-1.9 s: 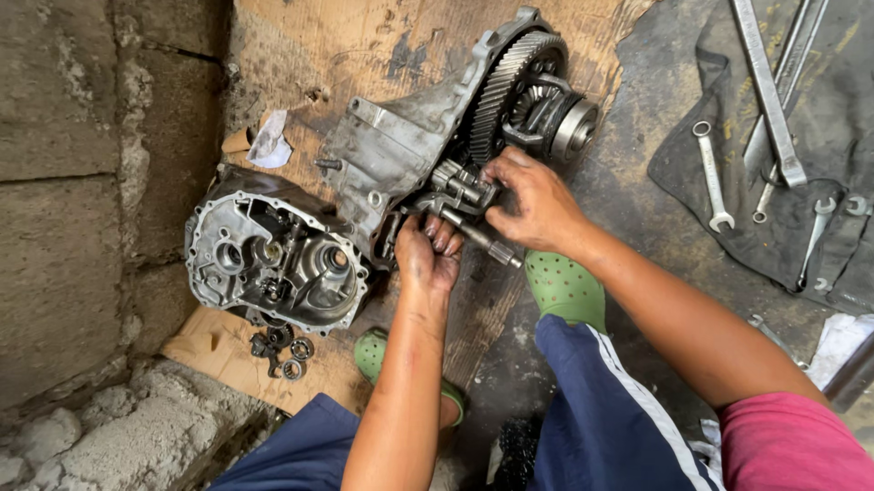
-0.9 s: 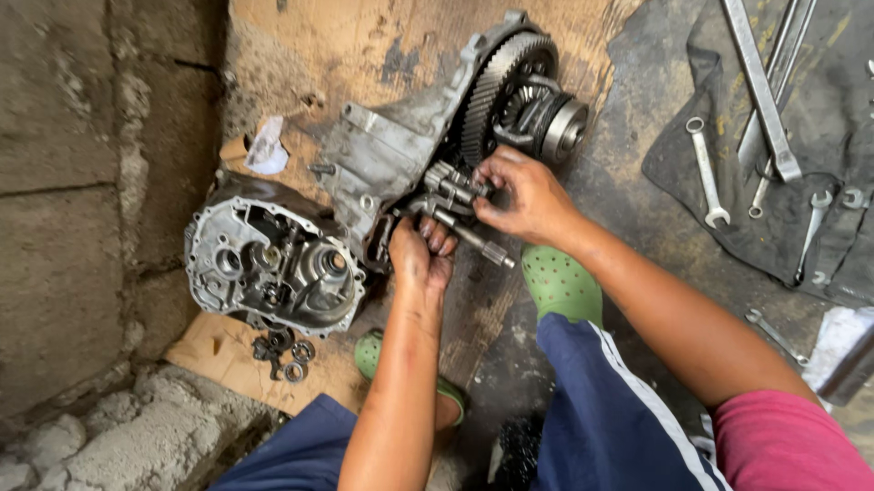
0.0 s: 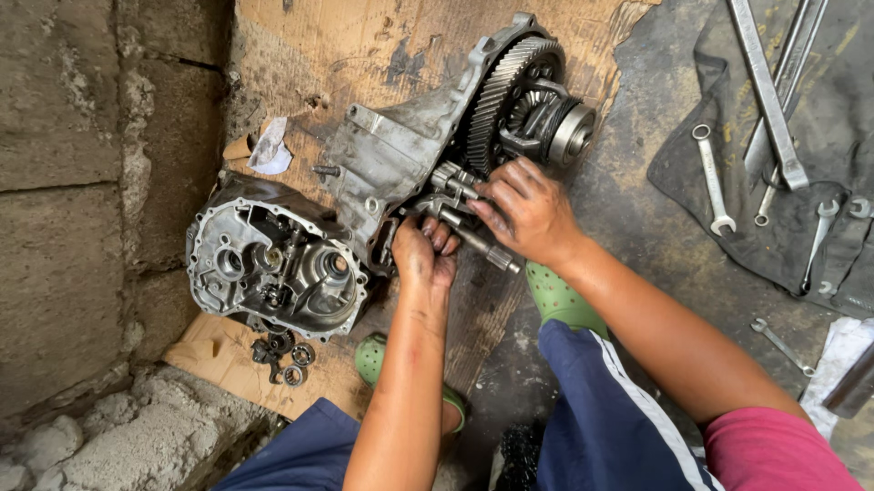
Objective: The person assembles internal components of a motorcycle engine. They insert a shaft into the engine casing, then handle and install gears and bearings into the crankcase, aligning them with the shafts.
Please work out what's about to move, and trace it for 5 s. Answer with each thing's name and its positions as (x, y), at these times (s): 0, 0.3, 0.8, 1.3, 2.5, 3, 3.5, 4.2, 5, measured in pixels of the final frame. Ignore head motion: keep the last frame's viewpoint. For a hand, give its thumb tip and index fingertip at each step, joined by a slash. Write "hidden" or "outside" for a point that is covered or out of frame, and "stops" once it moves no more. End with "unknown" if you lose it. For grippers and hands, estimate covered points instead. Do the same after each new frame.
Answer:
left hand: (413, 213)/(419, 217) (416, 212)/(424, 217) (413, 214)/(421, 213) (414, 213)/(420, 217) (358, 164)/(300, 165) (374, 173)/(370, 178) (376, 171)/(367, 176) (375, 175)/(370, 182) (377, 172)/(367, 175)
right hand: (473, 205)/(483, 193) (473, 207)/(486, 196) (468, 206)/(481, 199) (503, 211)/(507, 198) (478, 205)/(487, 183) (511, 199)/(516, 177) (550, 69)/(557, 56) (533, 47)/(527, 53) (582, 111)/(569, 134)

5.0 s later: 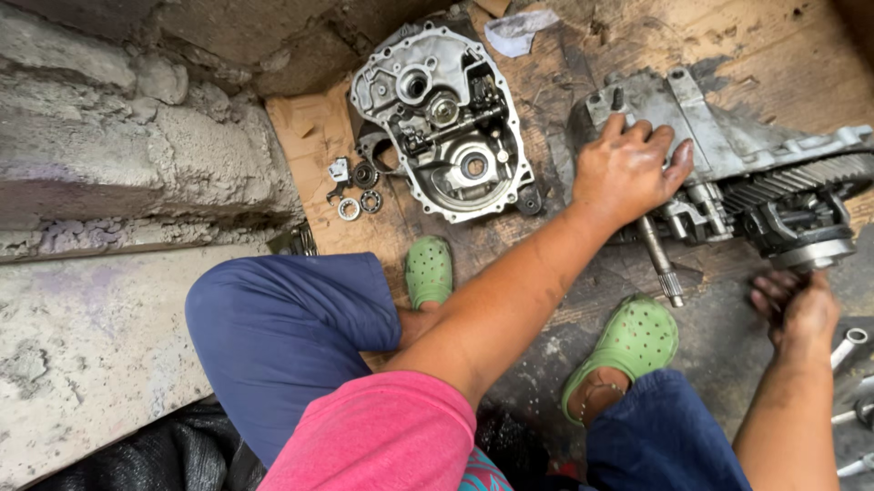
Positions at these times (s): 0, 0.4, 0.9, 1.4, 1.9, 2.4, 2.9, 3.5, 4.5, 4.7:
short steel shaft pin: hidden hidden hidden hidden (330, 291) (347, 155) (394, 116) (394, 119) (398, 118) (404, 135)
left hand: (694, 143)/(666, 135) (699, 137)/(673, 131) (393, 89)/(397, 65) (333, 300)/(326, 302) (329, 295)/(334, 294) (342, 170)/(338, 158) (392, 120)/(390, 109) (398, 124)/(404, 110) (400, 124)/(399, 113) (409, 140)/(407, 129)
right hand: (827, 245)/(788, 249) (765, 330)/(757, 344) (574, 359)/(592, 366) (550, 371)/(566, 375) (598, 371)/(613, 375) (628, 142)/(653, 132) (627, 193)/(646, 202) (635, 203)/(650, 209) (627, 196)/(643, 204) (626, 195)/(643, 205)

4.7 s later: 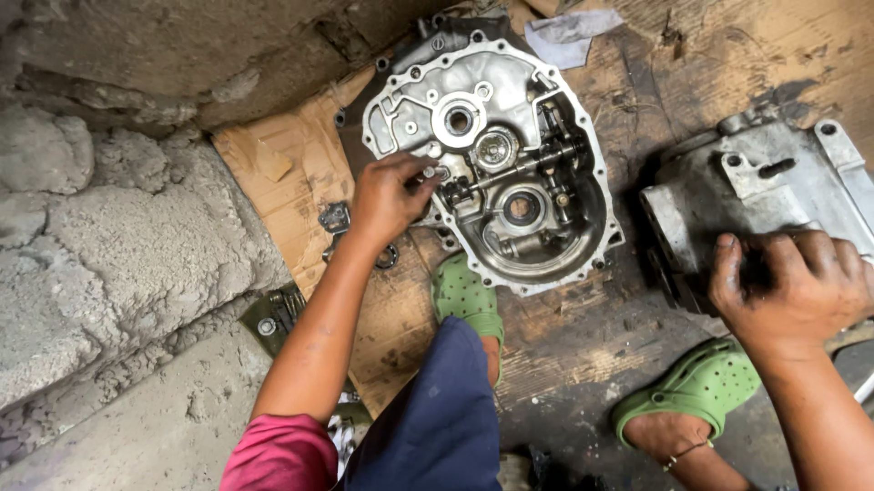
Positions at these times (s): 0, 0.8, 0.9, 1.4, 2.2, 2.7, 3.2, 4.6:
short steel shaft pin: (432, 172) (432, 172) (437, 172) (434, 173) (477, 89) (482, 81) (482, 85) (459, 93)
left hand: (439, 180)/(434, 163) (438, 181)/(434, 165) (441, 183)/(439, 164) (442, 181)/(435, 163) (486, 95)/(481, 78) (490, 91)/(484, 71) (491, 92)/(480, 75) (497, 82)/(485, 71)

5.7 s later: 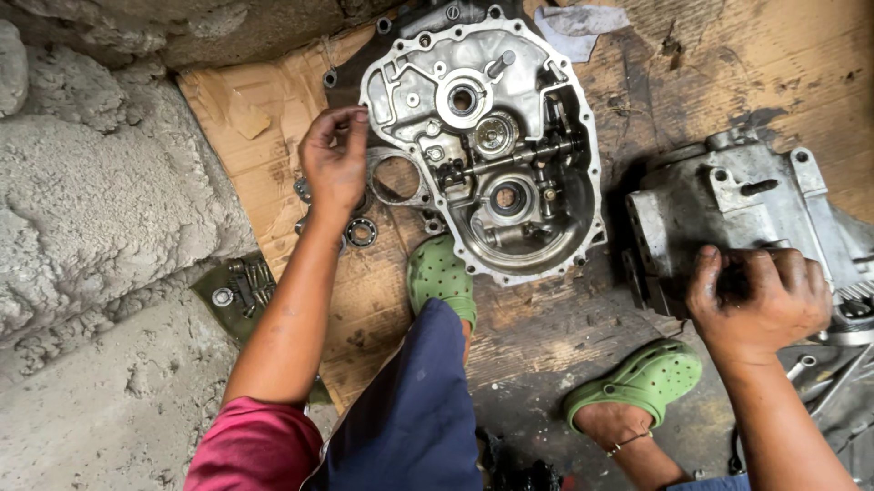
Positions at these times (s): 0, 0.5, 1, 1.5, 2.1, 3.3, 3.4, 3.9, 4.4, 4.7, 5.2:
short steel shaft pin: (500, 64) (506, 51) (502, 58) (476, 70) (446, 84) (468, 90) (469, 46) hidden hidden hidden hidden
left hand: (363, 116)/(363, 112) (550, 50)/(517, 65) (537, 26)/(526, 66) outside (424, 43)/(440, 31) (470, 102)/(465, 97) (464, 61)/(450, 58) (454, 47)/(454, 46) (458, 43)/(453, 32) (467, 40)/(458, 29) (470, 41)/(464, 26)
right hand: (725, 264)/(735, 278) (721, 258)/(736, 272) (713, 253)/(731, 271) (709, 249)/(729, 270) (712, 252)/(736, 275) (738, 228)/(770, 216) (755, 230)/(780, 226) (723, 233)/(748, 222) (718, 227)/(740, 217) stops

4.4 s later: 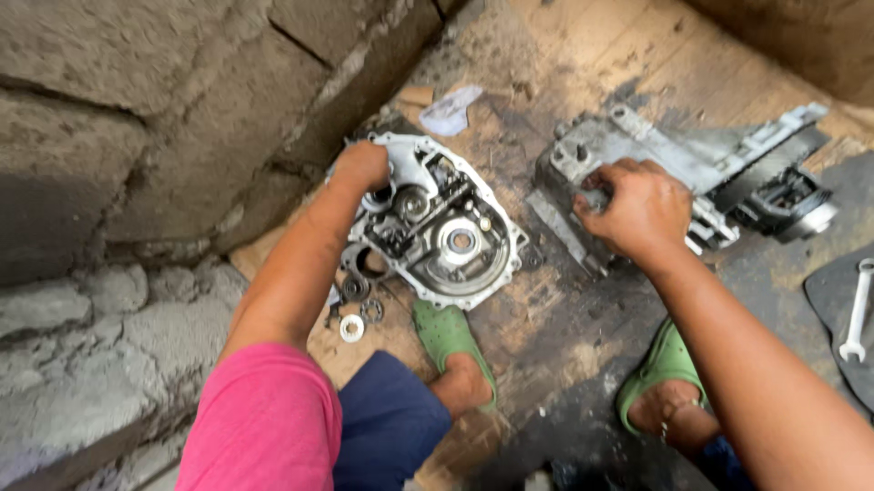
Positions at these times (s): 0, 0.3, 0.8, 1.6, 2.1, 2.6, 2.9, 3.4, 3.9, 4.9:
left hand: (378, 174)/(376, 168) (382, 169)/(377, 166) (380, 170)/(376, 163) (224, 233)/(224, 231) (282, 204)/(273, 198) (326, 182)/(315, 176) (351, 154)/(342, 145) (399, 159)/(388, 157) (404, 156)/(394, 160) (386, 189)/(374, 190)
right hand: (576, 203)/(594, 187) (575, 201)/(593, 185) (575, 201)/(592, 187) (572, 174)/(587, 145) (580, 182)/(591, 163) (581, 178)/(590, 163) (582, 179)/(590, 165) (593, 189)/(601, 174) (589, 188)/(602, 166) (581, 199)/(597, 180)

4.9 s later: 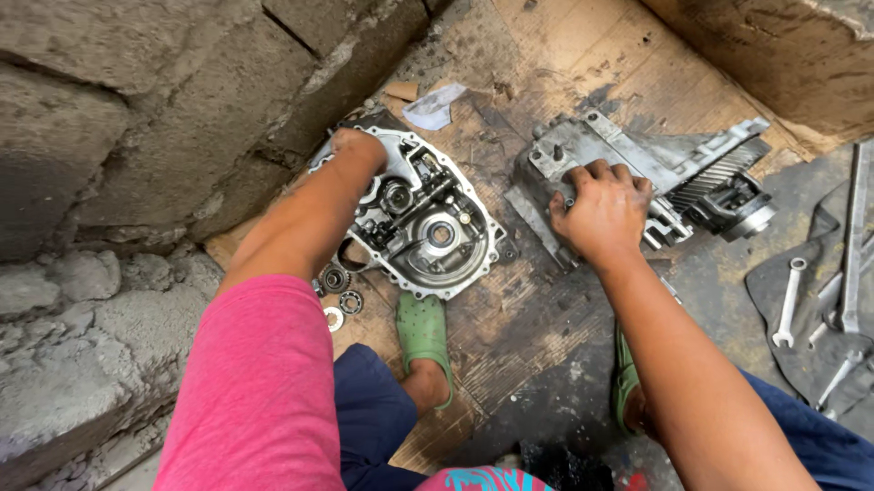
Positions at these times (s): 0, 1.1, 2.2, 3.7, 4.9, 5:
short steel shaft pin: hidden (355, 181) (592, 486) (537, 284) (626, 340) (628, 348)
left hand: (369, 181)/(357, 181) (341, 190)/(377, 186) outside/(579, 455) (461, 301)/(471, 269) (599, 374)/(604, 326) (614, 385)/(619, 333)
right hand: (557, 198)/(572, 181) (552, 189)/(570, 171) outside/(586, 465) (610, 298)/(600, 259) (665, 319)/(643, 276) (654, 320)/(635, 279)

